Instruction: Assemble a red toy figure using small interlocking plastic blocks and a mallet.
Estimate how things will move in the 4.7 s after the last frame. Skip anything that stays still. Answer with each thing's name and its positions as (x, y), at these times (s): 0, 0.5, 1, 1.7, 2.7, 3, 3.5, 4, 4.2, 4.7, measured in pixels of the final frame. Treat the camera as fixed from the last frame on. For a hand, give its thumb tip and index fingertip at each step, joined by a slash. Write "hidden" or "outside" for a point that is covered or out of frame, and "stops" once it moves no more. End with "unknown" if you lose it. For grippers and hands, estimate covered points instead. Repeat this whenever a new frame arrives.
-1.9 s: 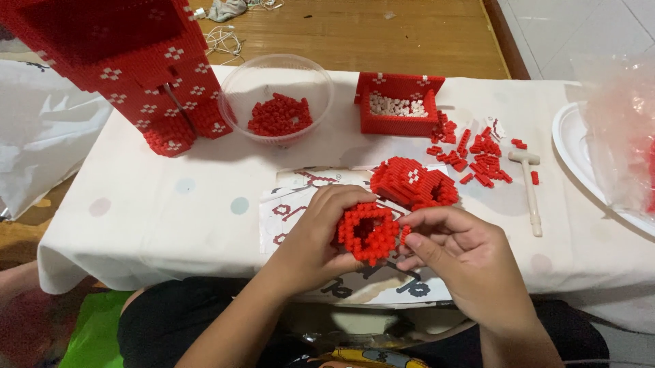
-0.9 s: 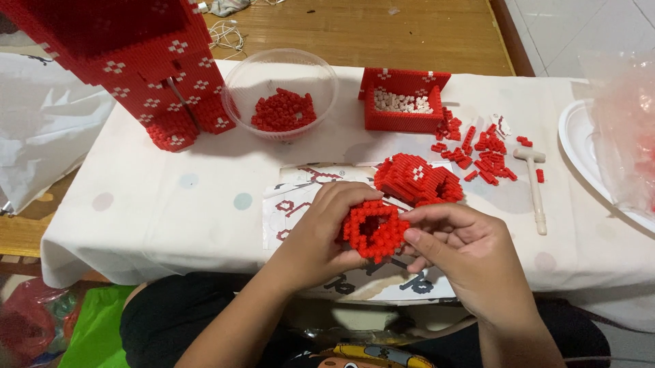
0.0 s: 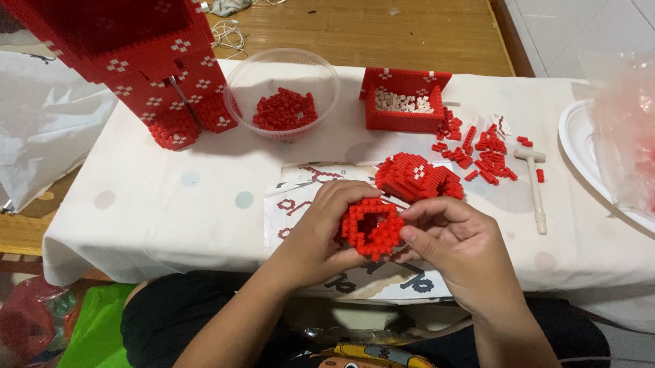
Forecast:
right hand: (404, 233)/(405, 216) (403, 234)/(400, 212) (408, 230)/(406, 209) (407, 232)/(407, 214) (404, 236)/(408, 219) (404, 237)/(407, 219) (405, 237)/(404, 211) (400, 246)/(416, 214) (400, 245)/(408, 219) (407, 228)/(404, 246)

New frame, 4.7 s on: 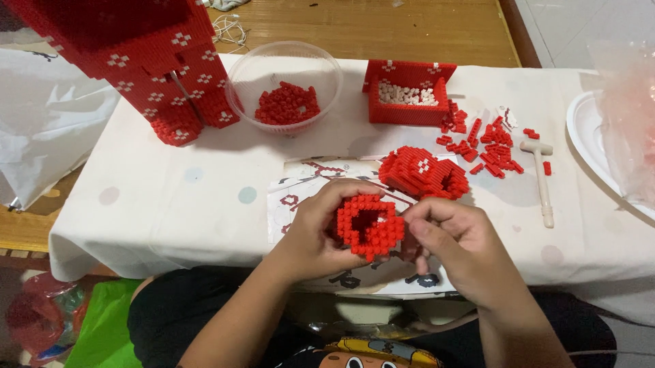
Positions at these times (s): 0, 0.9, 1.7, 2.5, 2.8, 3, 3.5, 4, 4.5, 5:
hollow red block assembly with white flower: (369, 226) (368, 231) (364, 216) (338, 181) (342, 190) (359, 202) (358, 197) (351, 194) (357, 200) (356, 202)
larger hollow red block assembly with white flowers: (424, 174) (424, 174) (424, 174) (417, 184) (416, 199) (424, 201) (429, 198) (423, 198) stops
left hand: (381, 251)/(375, 191) (372, 307)/(370, 178) (372, 258)/(356, 168) (331, 194)/(332, 157) (354, 221)/(345, 176) (363, 233)/(347, 183) (365, 220)/(350, 156) (360, 216)/(347, 167) (365, 224)/(355, 164) (375, 236)/(359, 168)
right hand: (409, 222)/(406, 241) (403, 251)/(409, 256) (404, 256)/(395, 235) (404, 221)/(438, 171) (404, 232)/(436, 176) (405, 232)/(443, 182) (404, 229)/(441, 171) (399, 233)/(440, 169) (399, 236)/(443, 172) (396, 238)/(441, 174)

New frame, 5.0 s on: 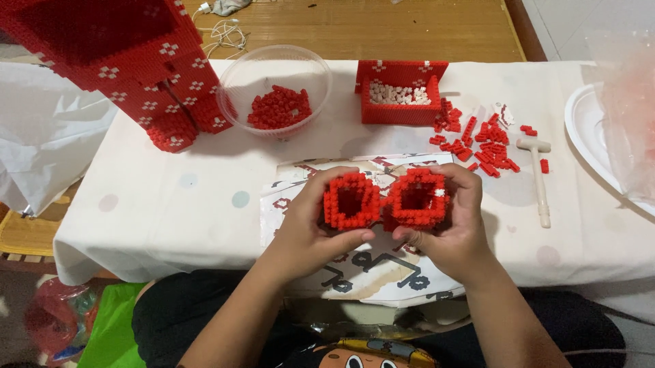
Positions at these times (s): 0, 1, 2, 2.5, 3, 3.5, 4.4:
larger hollow red block assembly with white flowers: (417, 200) (416, 201) (416, 202) (416, 203) (419, 197) (420, 182) (430, 161)
left hand: (371, 235)/(354, 167) (369, 235)/(352, 173) (366, 234)/(352, 172) (368, 234)/(352, 172) (369, 232)/(350, 167) (364, 232)/(350, 193) (373, 242)/(370, 200)
right hand: (394, 236)/(438, 171) (392, 239)/(439, 176) (393, 237)/(437, 175) (393, 237)/(438, 174) (395, 236)/(441, 169) (412, 213)/(425, 160) (376, 233)/(373, 217)

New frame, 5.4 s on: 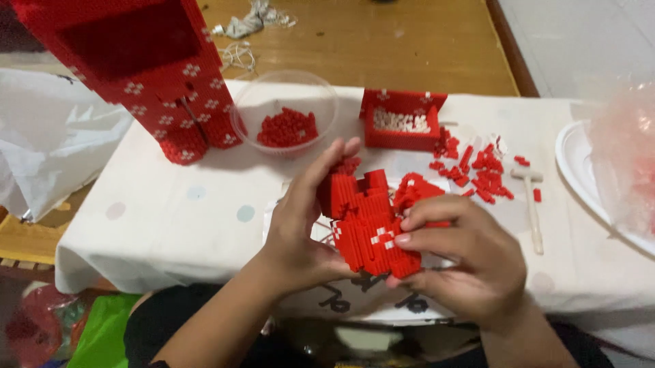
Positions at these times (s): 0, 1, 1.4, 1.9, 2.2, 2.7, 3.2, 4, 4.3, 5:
hollow red block assembly with white flower: (368, 225) (383, 127) (370, 145) (374, 142) (384, 138) (399, 128) (369, 158) (378, 176) (376, 155) (381, 157)
left hand: (384, 271)/(337, 146) (388, 170)/(374, 62) (371, 206)/(364, 81) (372, 213)/(365, 76) (381, 205)/(373, 75) (407, 166)/(393, 91) (352, 103)/(407, 149) (379, 130)/(426, 158) (362, 100)/(411, 158) (355, 97)/(413, 125)
right hand: (395, 287)/(406, 240) (400, 171)/(395, 81) (380, 190)/(393, 102) (380, 189)/(399, 94) (384, 191)/(405, 91) (446, 136)/(381, 124) (419, 155)/(423, 110) (418, 137)/(417, 136) (400, 175)/(414, 97) (435, 170)/(427, 97)

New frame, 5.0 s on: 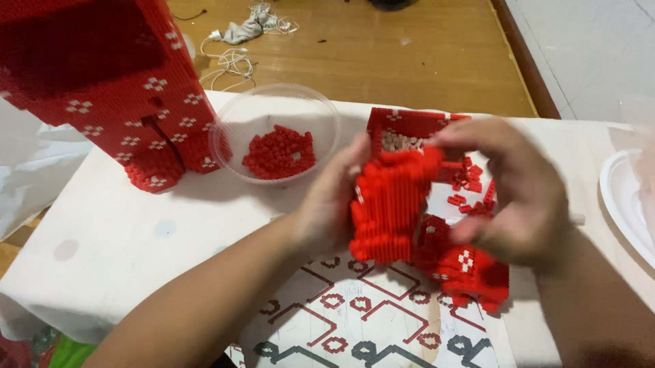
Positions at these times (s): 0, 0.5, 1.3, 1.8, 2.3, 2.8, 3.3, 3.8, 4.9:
hollow red block assembly with white flower: (390, 206) (372, 150) (373, 186) (374, 190) (373, 189) (371, 189) (372, 189) (364, 189) (373, 236)
larger hollow red block assembly with white flowers: (462, 263) (444, 254) (476, 182) (473, 189) (469, 191) (465, 191) (466, 192) (454, 196) (450, 242)
left hand: (360, 135)/(429, 166) (365, 164)/(377, 131) (381, 226)/(392, 152) (378, 231)/(397, 160) (378, 230)/(393, 159) (377, 228)/(394, 161) (378, 229)/(393, 164) (374, 217)/(390, 168) (390, 226)/(411, 233)
right hand: (463, 239)/(450, 139) (441, 284)/(417, 248) (461, 223)/(465, 127) (461, 231)/(461, 134) (459, 231)/(460, 138) (457, 232)/(458, 142) (458, 233)/(458, 142) (444, 237)/(445, 143) (472, 275)/(468, 198)

